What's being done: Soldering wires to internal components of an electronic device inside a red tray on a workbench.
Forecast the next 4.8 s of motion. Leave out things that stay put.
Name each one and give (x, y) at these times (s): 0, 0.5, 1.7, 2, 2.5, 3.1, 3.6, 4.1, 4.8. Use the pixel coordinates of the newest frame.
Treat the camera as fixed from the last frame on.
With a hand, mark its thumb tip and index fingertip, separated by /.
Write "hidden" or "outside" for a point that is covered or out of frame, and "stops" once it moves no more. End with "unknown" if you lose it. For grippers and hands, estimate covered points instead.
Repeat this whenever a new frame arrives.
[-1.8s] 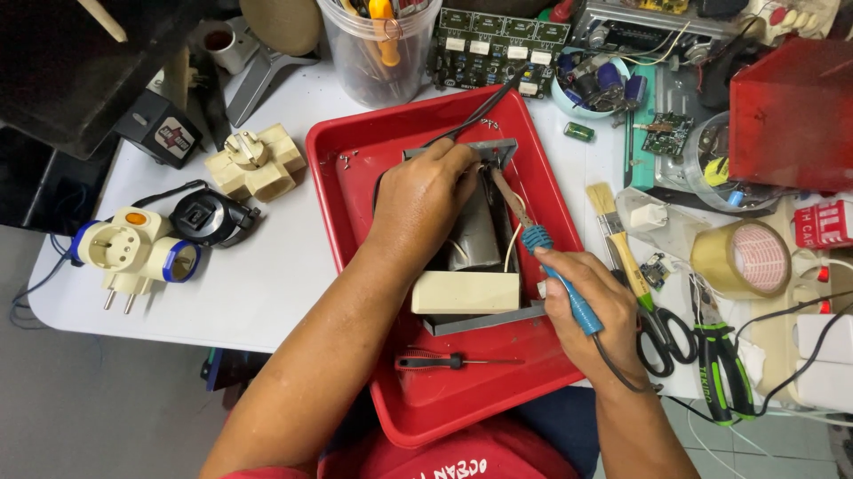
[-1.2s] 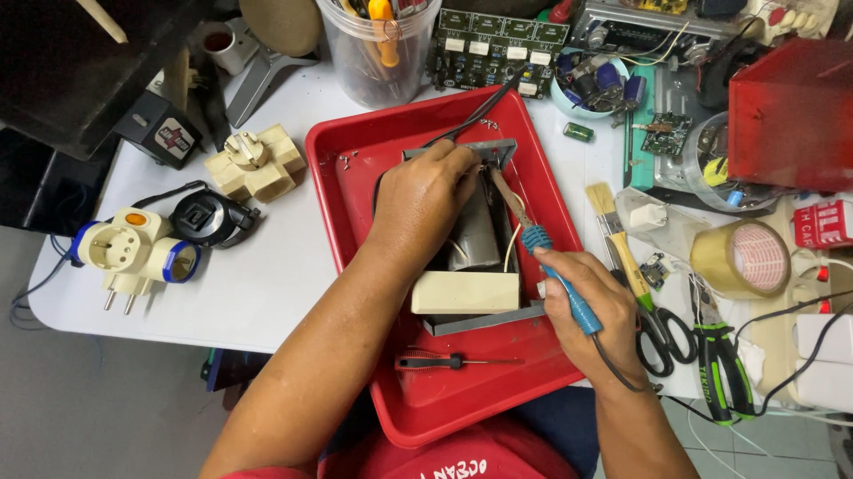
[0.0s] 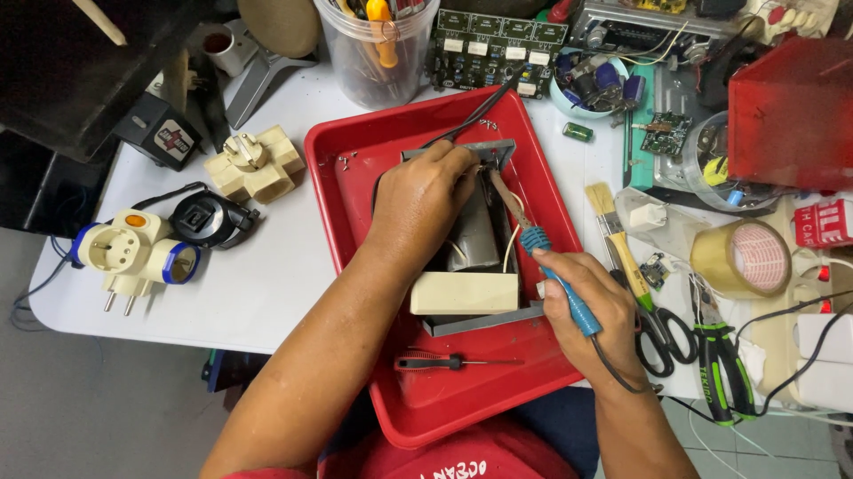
blue-handled soldering iron: (537, 243) (536, 243) (538, 244) (538, 244) (538, 244) (537, 244) (577, 245) (603, 244) (611, 248)
thin piece of solder wire: hidden hidden hidden hidden hidden hidden hidden (382, 130) (391, 219)
left hand: (472, 170)/(470, 170) (473, 172)/(468, 170) (473, 172)/(467, 172) (470, 172)/(470, 169) (471, 172)/(468, 170) (472, 171)/(471, 169) (474, 165)/(474, 157) (373, 142)/(386, 132) (384, 229)/(394, 222)
right hand: (551, 284)/(534, 250) (551, 284)/(533, 253) (549, 286)/(533, 252) (551, 286)/(534, 251) (551, 285)/(534, 252) (550, 285)/(532, 253) (593, 294)/(579, 254) (599, 284)/(597, 252) (601, 284)/(600, 254)

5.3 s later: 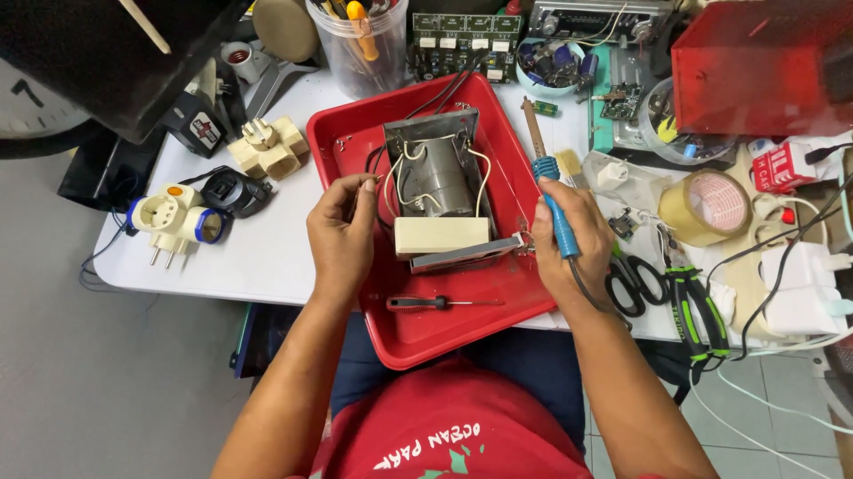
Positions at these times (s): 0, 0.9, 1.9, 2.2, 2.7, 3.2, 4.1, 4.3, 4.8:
blue-handled soldering iron: (546, 173) (556, 139) (620, 144) (563, 84) (486, 107) (492, 108) (481, 110) stops
thin piece of solder wire: (373, 177) (345, 90) (362, 78) (368, 119) (380, 126) (383, 127) stops
left hand: (368, 186)/(376, 179) (343, 95)/(353, 93) (357, 81)/(356, 87) (370, 126)/(368, 135) (379, 135)/(382, 135) (379, 138)/(385, 135) stops
right hand: (542, 206)/(540, 179) (548, 172)/(554, 153) (628, 159)/(633, 150) (623, 63)/(601, 76) (514, 68)/(500, 96) (524, 68)/(508, 94) (504, 73)/(491, 98) stops

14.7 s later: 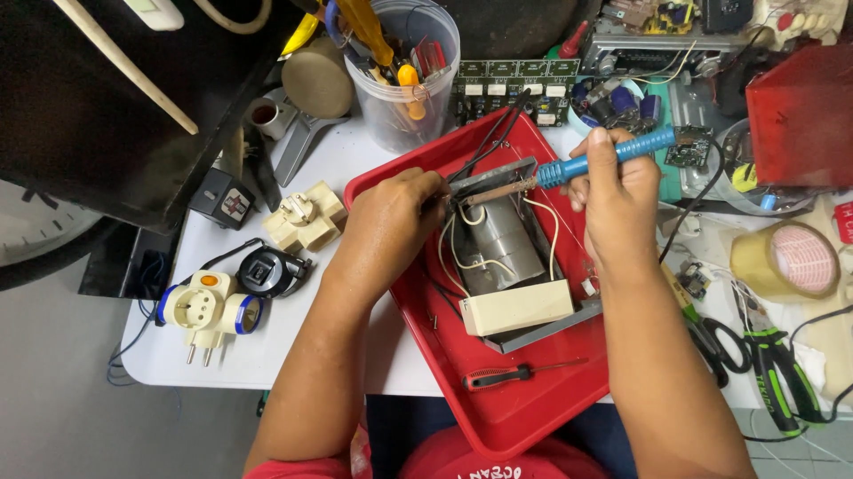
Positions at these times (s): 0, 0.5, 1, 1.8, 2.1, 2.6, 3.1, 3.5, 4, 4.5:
blue-handled soldering iron: (557, 173) (557, 173) (557, 172) (556, 172) (564, 170) (581, 175) (568, 250) (572, 260) (491, 302) (471, 290)
thin piece of solder wire: (444, 197) (444, 196) (445, 196) (444, 196) (442, 195) (433, 189) (432, 181) (425, 185) (415, 201) (423, 194)
left hand: (441, 207)/(444, 198) (439, 209)/(444, 199) (436, 209)/(444, 197) (439, 206)/(444, 197) (435, 207)/(439, 196) (420, 200)/(423, 198) (432, 190)/(432, 191) (423, 199)/(423, 199) (412, 212)/(414, 211) (420, 207)/(419, 205)
right hand: (599, 130)/(572, 158) (597, 129)/(570, 158) (597, 131)/(571, 158) (596, 129)/(569, 159) (609, 130)/(580, 155) (626, 138)/(600, 161) (616, 267)/(591, 246) (585, 320)/(580, 274) (489, 348)/(485, 322) (465, 335)/(464, 306)

